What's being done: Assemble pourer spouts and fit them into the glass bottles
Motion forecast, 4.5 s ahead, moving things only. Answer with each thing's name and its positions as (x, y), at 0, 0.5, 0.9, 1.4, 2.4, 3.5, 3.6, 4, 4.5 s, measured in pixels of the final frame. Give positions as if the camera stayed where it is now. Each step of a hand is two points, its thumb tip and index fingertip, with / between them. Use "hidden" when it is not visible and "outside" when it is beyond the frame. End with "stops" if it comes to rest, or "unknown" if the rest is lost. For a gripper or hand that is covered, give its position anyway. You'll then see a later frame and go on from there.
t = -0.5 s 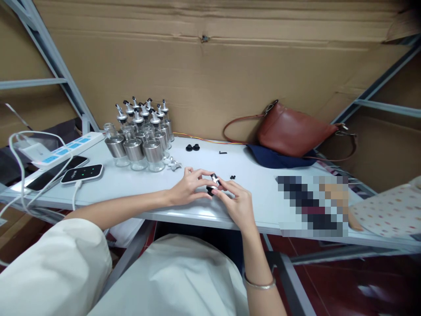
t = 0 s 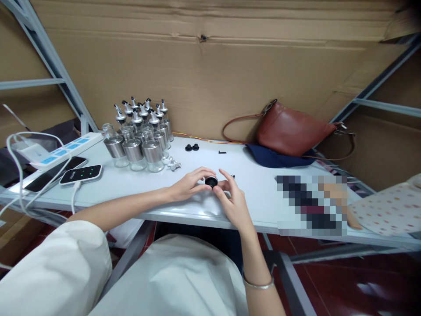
metal pourer spout with black stopper: (211, 183) (209, 186) (218, 186) (221, 191) (237, 140) (222, 155) (221, 156) (218, 159) (212, 162)
glass bottle with steel sleeve: (153, 153) (153, 153) (153, 153) (157, 167) (214, 187) (211, 193) (210, 194) (209, 195) (205, 196)
left hand: (212, 189)/(219, 178) (210, 197)/(213, 184) (171, 131)/(170, 121) (168, 131)/(166, 133) (236, 179)/(232, 159) (220, 153)/(229, 167) (221, 155)/(226, 171) (217, 161)/(220, 178) (212, 160)/(213, 180)
right hand: (214, 186)/(214, 174) (208, 192)/(212, 182) (215, 189)/(210, 188) (213, 189)/(214, 191) (243, 145)/(227, 132) (207, 174)/(214, 157) (208, 174)/(213, 160) (208, 176)/(210, 167) (204, 178)/(203, 167)

